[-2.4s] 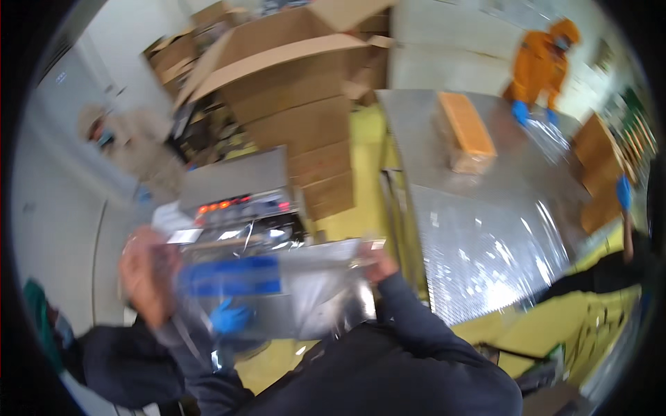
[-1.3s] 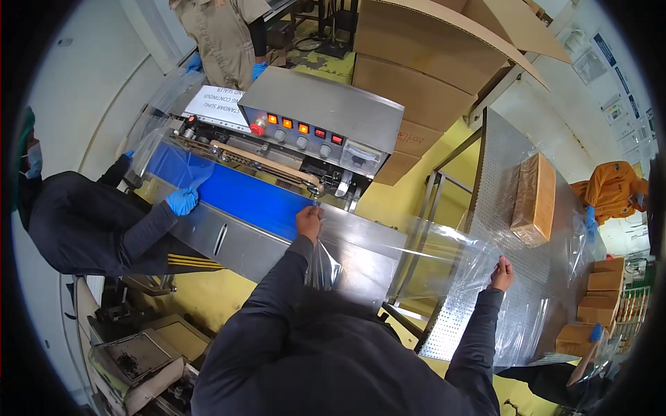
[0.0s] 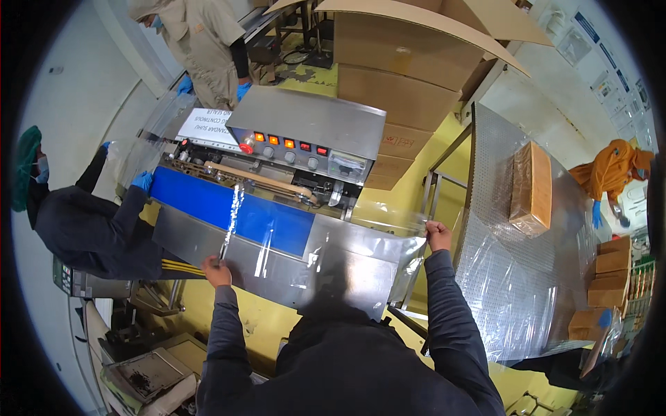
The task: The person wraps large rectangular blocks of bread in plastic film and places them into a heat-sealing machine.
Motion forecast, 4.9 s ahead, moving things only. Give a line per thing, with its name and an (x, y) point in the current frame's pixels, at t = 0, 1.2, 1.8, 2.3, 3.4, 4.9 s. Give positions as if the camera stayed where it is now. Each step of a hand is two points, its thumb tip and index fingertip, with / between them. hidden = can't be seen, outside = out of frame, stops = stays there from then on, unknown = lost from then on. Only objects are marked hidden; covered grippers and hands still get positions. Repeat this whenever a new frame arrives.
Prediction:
empty clear plastic bag: (325, 250) (211, 215) (211, 215) (211, 215) hidden hidden
empty clear plastic bag: hidden (488, 311) (377, 269) (397, 271) (334, 247) (250, 239)
left hand: (221, 263)/(217, 258) (459, 301)/(457, 293) (283, 205)/(284, 209) (314, 216)/(318, 221) (246, 250)/(241, 249) (423, 269)/(420, 268)
right hand: (428, 224)/(427, 225) (486, 283)/(496, 281) (486, 260)/(482, 260) (498, 248)/(496, 250) (435, 223)/(433, 228) (447, 306)/(447, 306)

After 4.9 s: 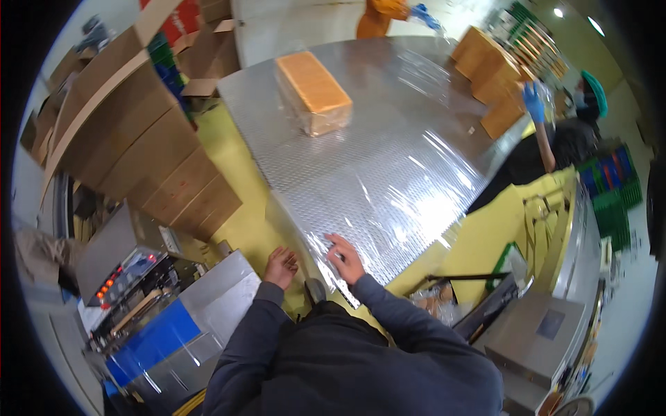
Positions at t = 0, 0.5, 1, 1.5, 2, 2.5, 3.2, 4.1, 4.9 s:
empty clear plastic bag: (323, 229) (351, 212) (380, 185) (143, 391) (134, 363) (219, 286) (217, 281) (199, 297) (161, 338)
left hand: (285, 249)/(286, 248) (307, 241)/(298, 228) (383, 236)/(376, 213) (161, 362)/(150, 345) (117, 355)/(117, 353) (190, 294)/(193, 293) (188, 291)/(194, 294) (169, 305)/(174, 308) (177, 372)/(176, 374)
right hand: (329, 256)/(329, 255) (399, 239)/(405, 232) (411, 211)/(410, 212) (305, 220)/(319, 183) (304, 223)/(304, 219) (324, 155)/(323, 159) (330, 157)/(330, 158) (304, 181)/(306, 183) (285, 214)/(286, 208)

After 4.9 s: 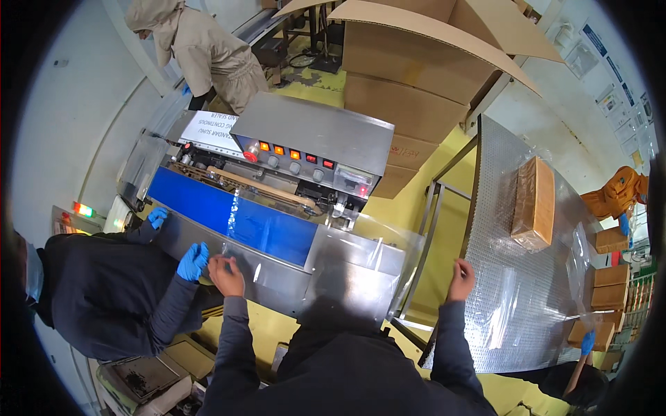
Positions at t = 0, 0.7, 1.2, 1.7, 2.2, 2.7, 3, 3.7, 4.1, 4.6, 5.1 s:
empty clear plastic bag: hidden (499, 308) (503, 309) (495, 309) (496, 303) (488, 288) (432, 344) (407, 307) (405, 284) (398, 276) (367, 267)
left hand: (231, 260)/(229, 261) (459, 309)/(456, 304) (449, 290)/(441, 291) (448, 289)/(441, 292) (447, 290)/(437, 291) (440, 243)/(439, 239) outside/(260, 415) (281, 220)/(282, 222) (318, 232)/(319, 235) (309, 223)/(311, 227) (282, 227)/(278, 233)
right hand: (455, 264)/(458, 261) (460, 314)/(462, 311) (460, 306)/(472, 297) (460, 308)/(473, 297) (478, 310)/(477, 309) (496, 323)/(507, 320) (502, 306)/(512, 301) (502, 287)/(499, 283) (508, 276)/(506, 274) (499, 267)/(498, 267) (464, 266)/(463, 267)

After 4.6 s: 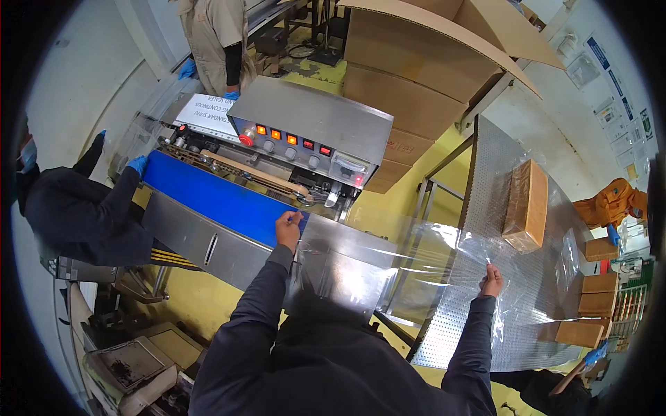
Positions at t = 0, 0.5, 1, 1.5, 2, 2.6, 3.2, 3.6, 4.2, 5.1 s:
empty clear plastic bag: (390, 268) (359, 259) (313, 250) (275, 240) (222, 258) (222, 258) (222, 258) hidden hidden hidden
empty clear plastic bag: (505, 307) (505, 307) (505, 307) (505, 307) (481, 310) (451, 304) (378, 293) (367, 277) (315, 287) (402, 289)
left hand: (299, 213)/(302, 217) (272, 216)/(267, 222) (221, 231)/(216, 234) (180, 212)/(177, 214) (349, 266)/(347, 256) (446, 297)/(449, 290) (235, 212)/(265, 209) (231, 193)/(235, 189) (238, 274)/(227, 263) (324, 227)/(324, 230)
right hand: (489, 265)/(488, 265) (454, 263)/(453, 264) (417, 253)/(415, 257) (417, 254)/(418, 252) (459, 308)/(459, 312) (451, 288)/(457, 275) (428, 235)/(424, 233) (463, 275)/(465, 255) (418, 286)/(420, 277) (507, 287)/(505, 288)

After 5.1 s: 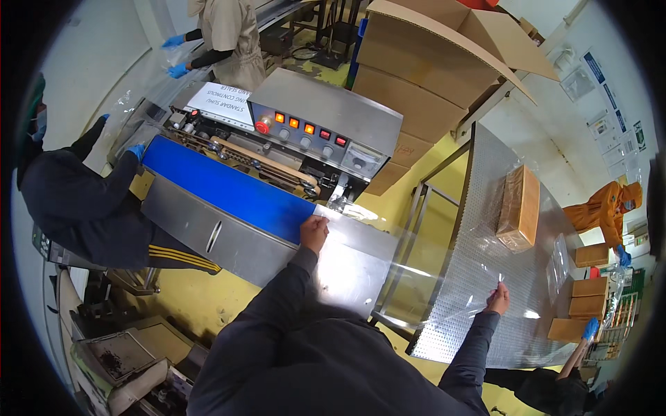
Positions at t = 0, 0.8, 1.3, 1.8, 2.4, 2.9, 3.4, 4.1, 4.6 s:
empty clear plastic bag: (406, 276) (393, 254) (395, 252) (369, 242) (335, 231) (305, 228) (277, 218) stops
left hand: (327, 219)/(327, 222) (304, 202)/(308, 209) (304, 202)/(308, 209) (278, 194)/(279, 203) (224, 230)/(220, 225) (323, 286)/(323, 277) (363, 283)/(363, 275) (366, 303)/(378, 287) (381, 296)/(383, 285)
right hand: (501, 282)/(499, 284) (486, 262)/(482, 264) (486, 263)/(483, 264) (460, 252)/(456, 255) (424, 231)/(420, 234) (402, 228)/(398, 229) (452, 295)/(450, 296) (498, 234)/(506, 230) (500, 245)/(510, 232)

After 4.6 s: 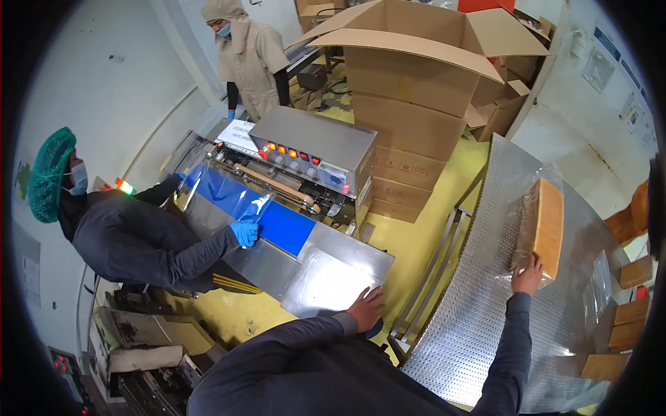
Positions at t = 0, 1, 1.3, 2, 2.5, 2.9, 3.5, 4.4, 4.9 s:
bread loaf in clear plastic bag: (540, 231) (449, 354) (450, 359) (456, 351) (458, 337) (468, 327) (454, 327) (444, 334) (462, 345)
left hand: (379, 317)/(383, 307) (489, 270)/(496, 260) (506, 265)/(505, 267) (483, 242)/(480, 237) (481, 221)/(480, 220) (509, 248)/(508, 240) (524, 273)/(521, 267) (490, 233)/(485, 229) (479, 232)/(477, 239)
right hand: (519, 268)/(531, 253) (525, 282)/(525, 277) (539, 282)/(536, 282) (524, 274)/(524, 273) (530, 266)/(527, 269) (529, 267)/(534, 263) (523, 275)/(517, 270) (525, 254)/(520, 254) (538, 259)/(531, 260)

